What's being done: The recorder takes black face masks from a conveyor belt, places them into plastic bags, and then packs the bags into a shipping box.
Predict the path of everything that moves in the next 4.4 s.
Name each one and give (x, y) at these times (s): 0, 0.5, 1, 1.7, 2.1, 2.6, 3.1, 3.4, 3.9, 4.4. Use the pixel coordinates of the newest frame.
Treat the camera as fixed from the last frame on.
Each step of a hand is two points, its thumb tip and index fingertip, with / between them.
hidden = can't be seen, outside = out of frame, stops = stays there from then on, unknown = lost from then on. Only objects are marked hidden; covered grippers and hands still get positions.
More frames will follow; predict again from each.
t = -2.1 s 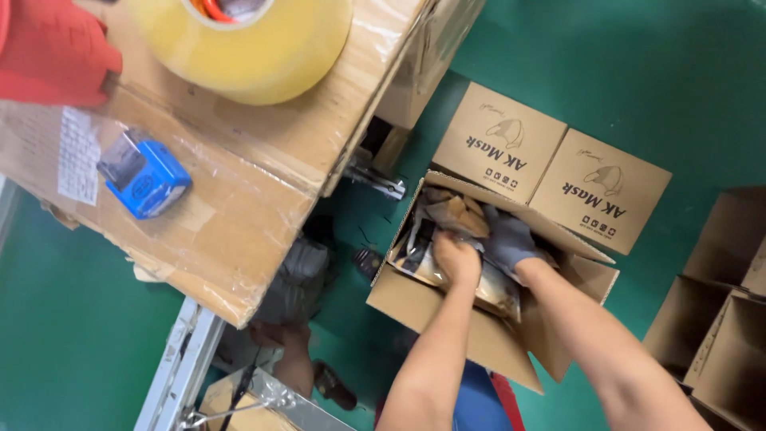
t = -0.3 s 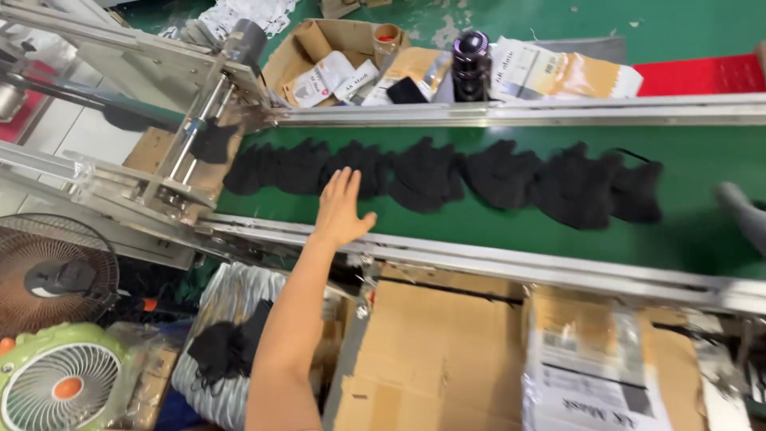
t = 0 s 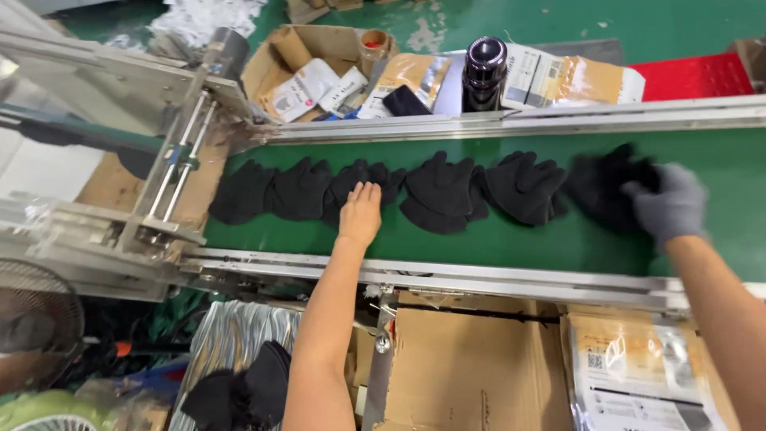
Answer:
stack of black face masks: (610, 189) (498, 186) (572, 256) (621, 348) (607, 363) (623, 353) (656, 412) (674, 414) (588, 393) hidden
AK Mask plastic bag: (634, 377) (634, 377) (634, 377) (634, 377) (634, 377) (628, 401) (588, 343) (602, 366) (574, 386) outside
left hand: (377, 203)/(376, 181) (462, 209)/(450, 173) (547, 276)/(536, 232) (617, 395)/(622, 305) (604, 404)/(620, 314) (611, 422)/(608, 404) (617, 374)/(623, 361) (643, 416)/(648, 388) (618, 419)/(628, 395) outside
right hand: (632, 184)/(658, 167) (516, 190)/(555, 157) (601, 263)/(599, 239) (625, 408)/(688, 327) (617, 405)/(613, 339) (639, 391)/(627, 337) (680, 430)/(661, 401) (682, 408)/(665, 392) (604, 407)/(601, 392) outside

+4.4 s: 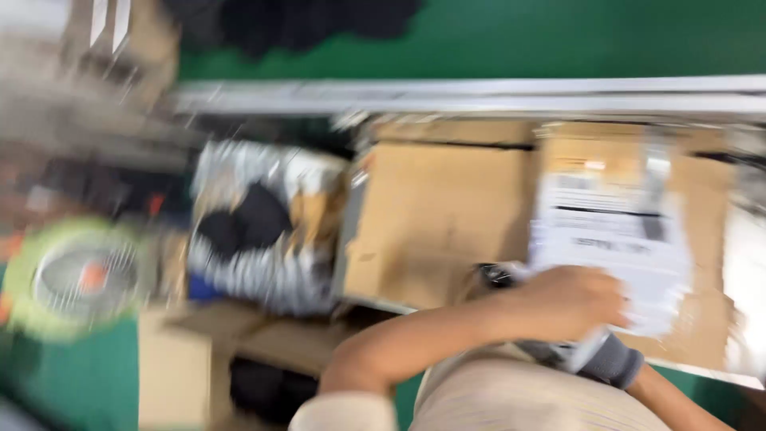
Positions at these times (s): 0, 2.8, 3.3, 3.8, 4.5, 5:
AK Mask plastic bag: (539, 326) (407, 213) stops
small bunch of black masks: hidden (259, 199) (252, 206) outside outside outside
stack of black face masks: hidden hidden outside outside outside (695, 61)
left hand: (602, 318)/(608, 316) (270, 197)/(254, 205) (259, 212)/(242, 209) (268, 56)/(255, 26) (411, 36)/outside (487, 51)/(493, 15)

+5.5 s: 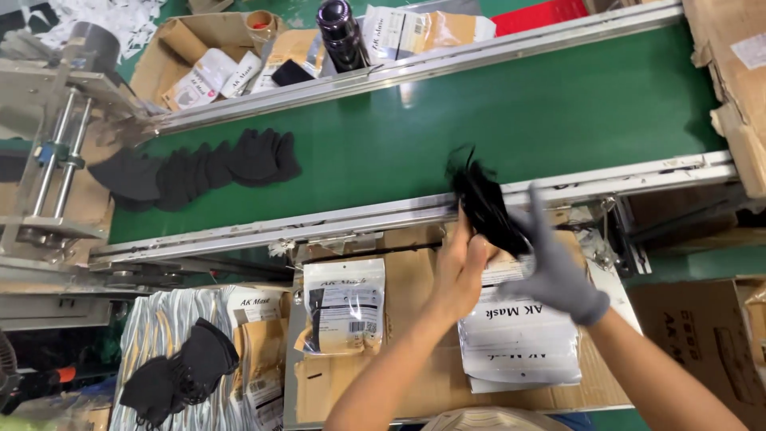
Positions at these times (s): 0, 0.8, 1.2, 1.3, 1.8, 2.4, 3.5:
stack of black face masks: (488, 210) (497, 249) (499, 254) (499, 252) (521, 256) (544, 309) hidden
AK Mask plastic bag: (515, 299) (515, 299) (515, 299) (515, 299) (509, 293) (482, 257) (483, 364)
left hand: (490, 239)/(472, 200) (487, 284)/(476, 214) (485, 296)/(480, 215) (474, 281)/(483, 215) (493, 319)/(497, 298) (504, 294)/(506, 287) (529, 346)/(528, 347)
right hand: (502, 255)/(525, 189) (495, 290)/(496, 224) (491, 280)/(501, 221) (489, 282)/(492, 241) (532, 277)/(516, 238) (559, 310)/(549, 293) (516, 384)/(508, 362)

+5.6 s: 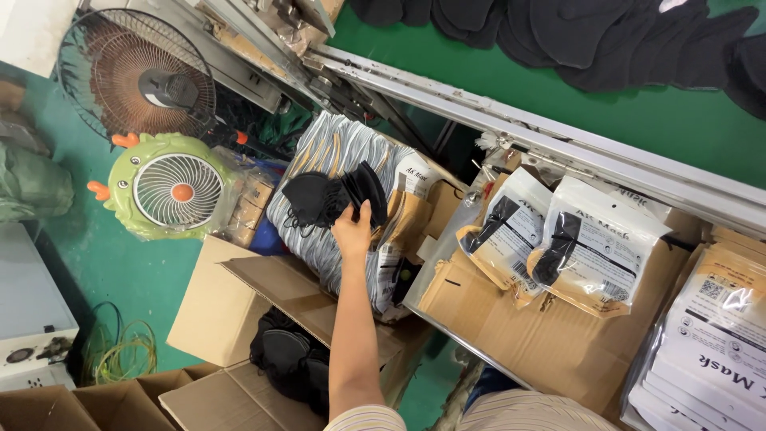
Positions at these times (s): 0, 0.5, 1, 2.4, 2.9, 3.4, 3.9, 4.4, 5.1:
small bunch of black masks: (363, 195) (350, 170) (645, 70) (715, 90) hidden hidden hidden hidden hidden
stack of black face masks: outside outside outside outside outside outside (763, 380) outside outside
AK Mask plastic bag: (712, 329) (712, 329) (712, 329) (712, 329) (712, 329) (712, 329) (712, 329) (705, 392) (735, 348)
left hand: (367, 201)/(359, 201) (360, 175)/(344, 169) (608, 138)/(634, 86) (710, 158)/(738, 107) outside (698, 397)/outside (691, 376)/(764, 325) (665, 403)/(672, 395) (739, 400)/(744, 391)

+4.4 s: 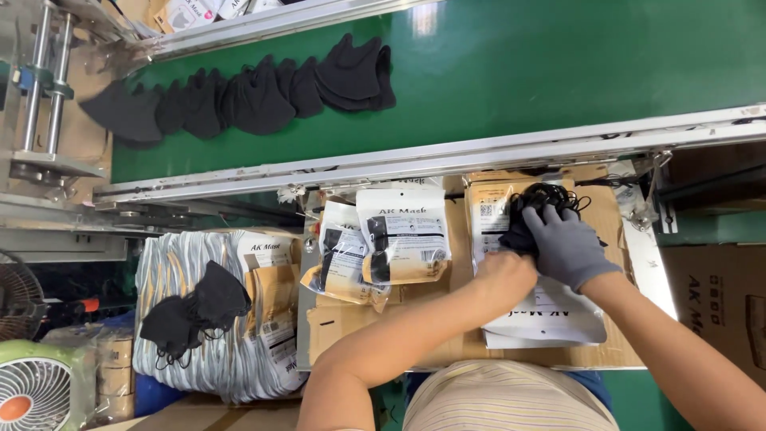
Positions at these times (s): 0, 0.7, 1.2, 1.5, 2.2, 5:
stack of black face masks: (536, 219) (575, 273) (569, 222) hidden hidden hidden
AK Mask plastic bag: (527, 257) (512, 217) (519, 229) (490, 332) (418, 277) (361, 237)
left hand: (511, 283)/(513, 274) (531, 250)/(532, 241) (576, 288)/(576, 246) (545, 306)/(533, 304) (400, 228)/(406, 219) (218, 269)/(216, 280)
right hand: (538, 253)/(531, 213) (573, 269)/(565, 259) (573, 294)/(564, 277) (542, 347)/(527, 323) (460, 282)/(467, 276) unknown

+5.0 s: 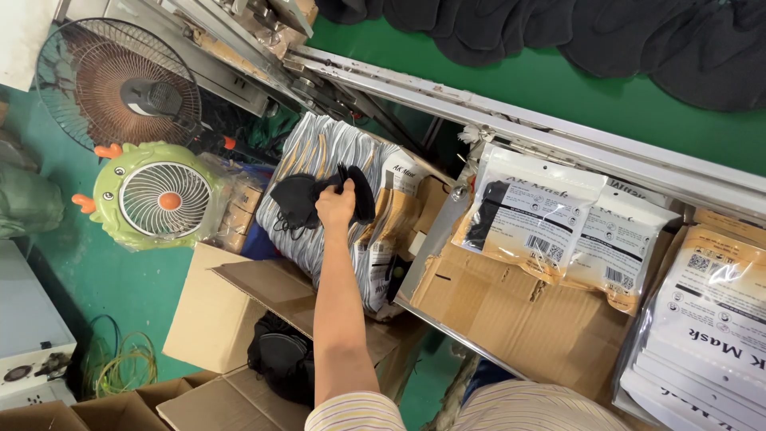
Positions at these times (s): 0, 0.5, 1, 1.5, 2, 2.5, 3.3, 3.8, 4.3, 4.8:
small bunch of black masks: (343, 186) (341, 185) (316, 169) outside (733, 57) hidden hidden hidden hidden hidden
stack of black face masks: (712, 60) (712, 60) (712, 60) outside outside outside (717, 302) (713, 302) outside outside
AK Mask plastic bag: (712, 311) (712, 311) (712, 311) (712, 311) (712, 311) (712, 311) (712, 311) (712, 311) (712, 311) (716, 330)
left hand: (350, 180)/(341, 188) (347, 183)/(340, 188) (328, 171)/(309, 168) (731, 90)/outside (703, 110)/(722, 73) outside (705, 347)/outside (697, 338)/outside (718, 315)/outside (688, 368)/(688, 359)

